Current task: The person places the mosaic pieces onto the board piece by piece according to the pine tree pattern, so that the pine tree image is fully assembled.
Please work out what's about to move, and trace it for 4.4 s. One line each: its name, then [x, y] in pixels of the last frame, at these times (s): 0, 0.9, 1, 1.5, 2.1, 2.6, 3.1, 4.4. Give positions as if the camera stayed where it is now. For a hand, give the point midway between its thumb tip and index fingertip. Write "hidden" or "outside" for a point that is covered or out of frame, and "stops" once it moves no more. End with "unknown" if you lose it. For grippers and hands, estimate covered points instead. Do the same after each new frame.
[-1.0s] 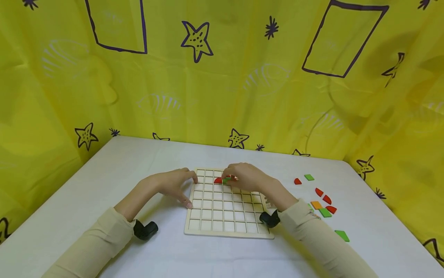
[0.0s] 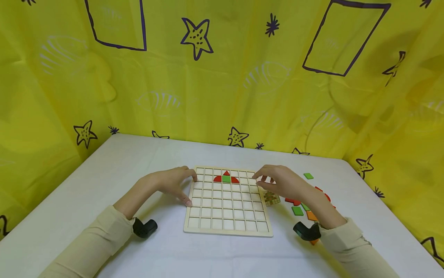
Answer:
orange square tile: [316, 204] [316, 204] [316, 204] [316, 204] [316, 204] [317, 203] [312, 201] [303, 193]
right hand: [259, 183] [291, 189] [294, 189] [309, 192] [319, 200] [318, 205] [315, 204] [308, 198]

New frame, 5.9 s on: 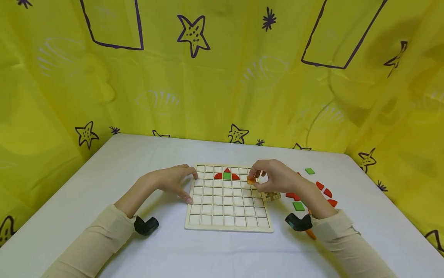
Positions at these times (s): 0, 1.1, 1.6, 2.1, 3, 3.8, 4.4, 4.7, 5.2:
orange square tile: [251, 181] [231, 185] [227, 185] stops
right hand: [255, 184] [235, 188] [230, 187] [232, 187] [263, 189] [285, 195] [298, 205] [302, 208] [303, 211]

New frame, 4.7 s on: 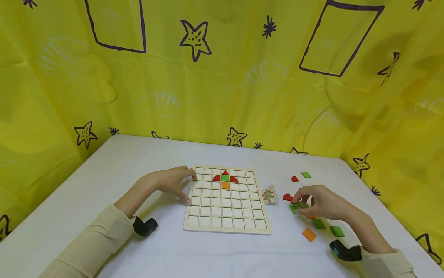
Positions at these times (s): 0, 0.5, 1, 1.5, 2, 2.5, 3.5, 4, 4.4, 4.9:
green square tile: [295, 208] [295, 209] [294, 207] [295, 203] [284, 194] [266, 188] [243, 184] [236, 186] stops
right hand: [299, 210] [300, 213] [300, 211] [301, 207] [290, 198] [273, 191] [249, 187] [241, 189] [240, 190] [249, 193]

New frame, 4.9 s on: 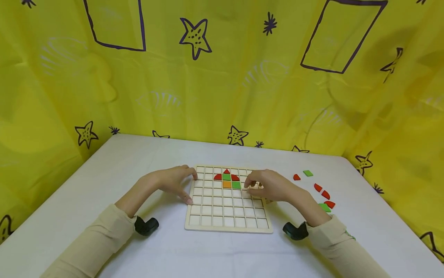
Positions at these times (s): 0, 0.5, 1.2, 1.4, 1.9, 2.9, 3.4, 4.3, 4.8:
green square tile: [306, 203] [306, 203] [306, 203] [306, 203] [306, 203] [305, 203] [303, 201] [293, 187] [277, 181]
right hand: [250, 192] [272, 195] [295, 200] [300, 202] [306, 208] [305, 208] [304, 204] [294, 192] [279, 185]

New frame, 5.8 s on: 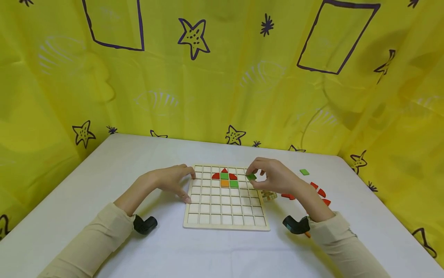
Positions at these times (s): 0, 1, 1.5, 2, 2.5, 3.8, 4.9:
green square tile: [251, 177] [229, 180] [221, 180] [217, 181] hidden [215, 182] [215, 182]
right hand: [252, 181] [230, 184] [221, 184] [217, 185] [216, 185] [262, 181] [294, 195]

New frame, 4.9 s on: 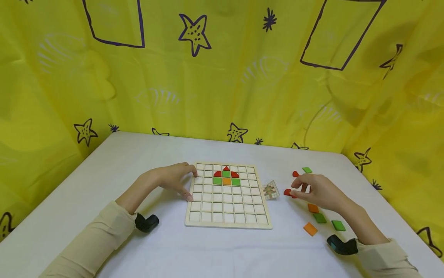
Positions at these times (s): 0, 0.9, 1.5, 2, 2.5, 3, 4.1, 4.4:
red quarter-circle tile: [294, 195] [295, 194] [298, 195] [297, 196] [294, 192] [283, 183] [255, 179] [249, 179]
right hand: [296, 194] [296, 199] [298, 199] [298, 199] [295, 195] [285, 187] [255, 181] [249, 182]

